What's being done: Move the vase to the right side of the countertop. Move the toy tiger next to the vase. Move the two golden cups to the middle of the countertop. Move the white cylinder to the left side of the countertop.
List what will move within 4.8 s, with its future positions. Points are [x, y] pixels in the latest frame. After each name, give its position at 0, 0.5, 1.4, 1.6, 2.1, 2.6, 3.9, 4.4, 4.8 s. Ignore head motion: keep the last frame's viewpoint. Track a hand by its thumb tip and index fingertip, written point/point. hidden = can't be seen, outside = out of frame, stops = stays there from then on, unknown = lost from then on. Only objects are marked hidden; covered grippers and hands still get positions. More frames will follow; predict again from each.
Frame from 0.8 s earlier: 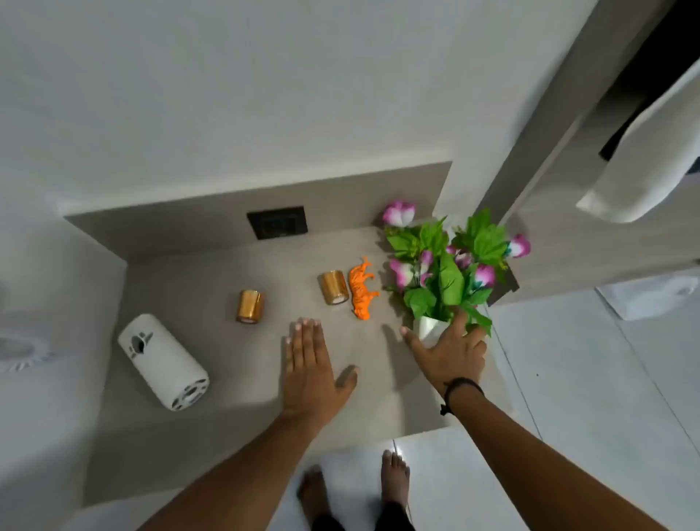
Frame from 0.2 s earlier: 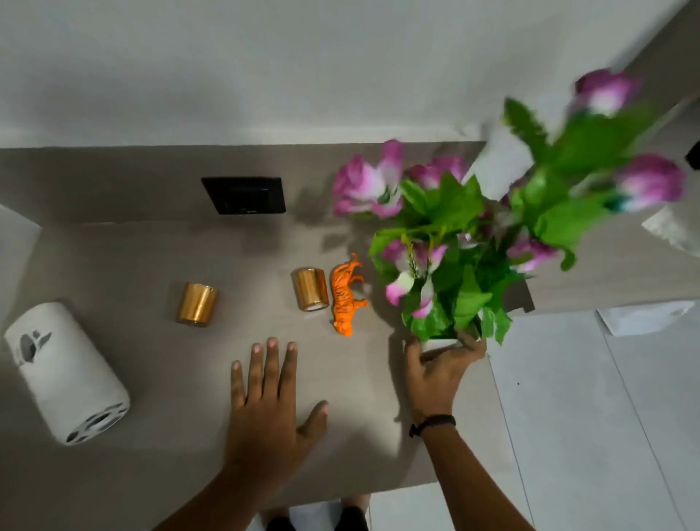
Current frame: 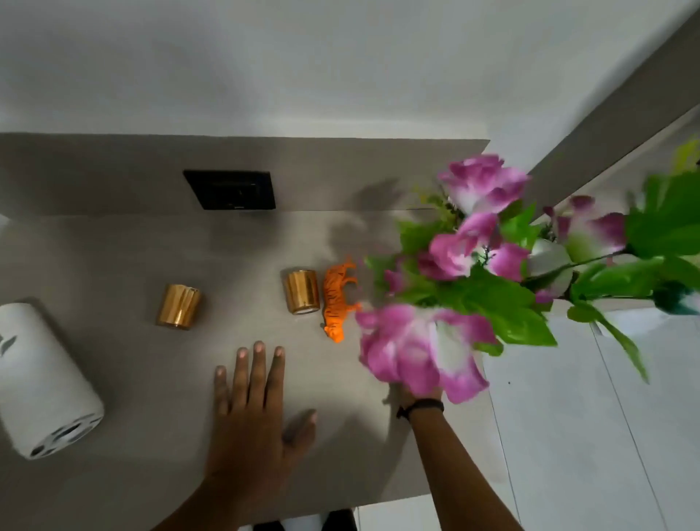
white vase with pink flowers: [459, 307] [450, 224] stops
orange toy tiger: [337, 301] [337, 301] [359, 256] [354, 243] stops
golden candle cup: [179, 305] [179, 305] [179, 305] [179, 305] [179, 305] [180, 292] [190, 255] stops
golden candle cup: [302, 291] [302, 291] [302, 291] [302, 291] [302, 291] [293, 276] [280, 252] stops
white cylinder with leaf cutout: [42, 380] [42, 380] [42, 380] [42, 380] [42, 380] [42, 380] outside outside outside
left hand: [306, 414]/[274, 351] [309, 412]/[274, 351] [312, 412]/[274, 351] [312, 411]/[274, 351] [301, 400]/[253, 344] [203, 292]/[181, 285] [62, 321]/outside [53, 272]/outside [44, 251]/outside
right hand: [395, 328]/[436, 320] [406, 274]/[458, 257] [346, 270]/[356, 264] [352, 256]/[355, 256] [344, 286]/[374, 284] [272, 286]/[297, 270] [239, 412]/[262, 349] [241, 413]/[265, 350] [218, 402]/[270, 356]

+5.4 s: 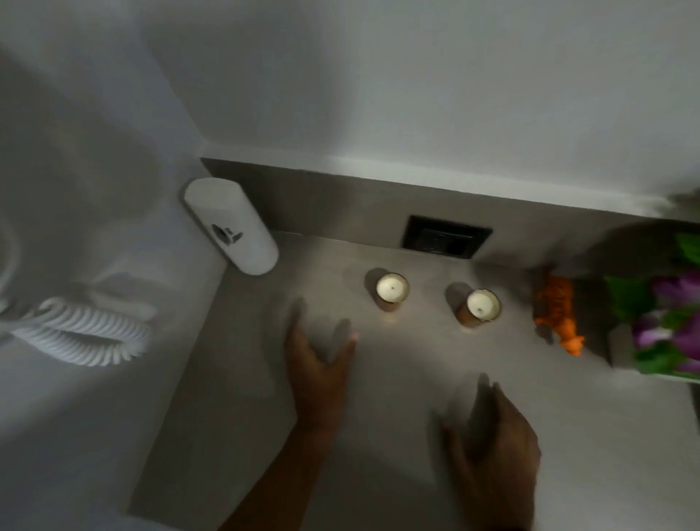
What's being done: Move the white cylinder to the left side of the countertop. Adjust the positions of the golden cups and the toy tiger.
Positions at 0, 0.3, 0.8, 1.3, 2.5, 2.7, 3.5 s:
white vase with pink flowers: [662, 328] [662, 328] [662, 328] [662, 328] [662, 328] [662, 328] outside
orange toy tiger: [560, 313] [560, 313] [560, 313] [560, 313] [547, 309] stops
golden candle cup: [390, 291] [389, 292] [393, 261] stops
golden candle cup: [479, 308] [479, 308] [475, 275] stops
left hand: [355, 327]/[299, 303] [410, 310]/[372, 293] [408, 272]/[376, 267] [422, 309]/[352, 279] [429, 379]/[406, 321] stops
right hand: [438, 420]/[486, 375] [460, 321]/[499, 308] [455, 285]/[480, 271] [449, 311]/[493, 289] [528, 317]/[562, 322] [606, 388]/[661, 411] [607, 348]/[677, 356]

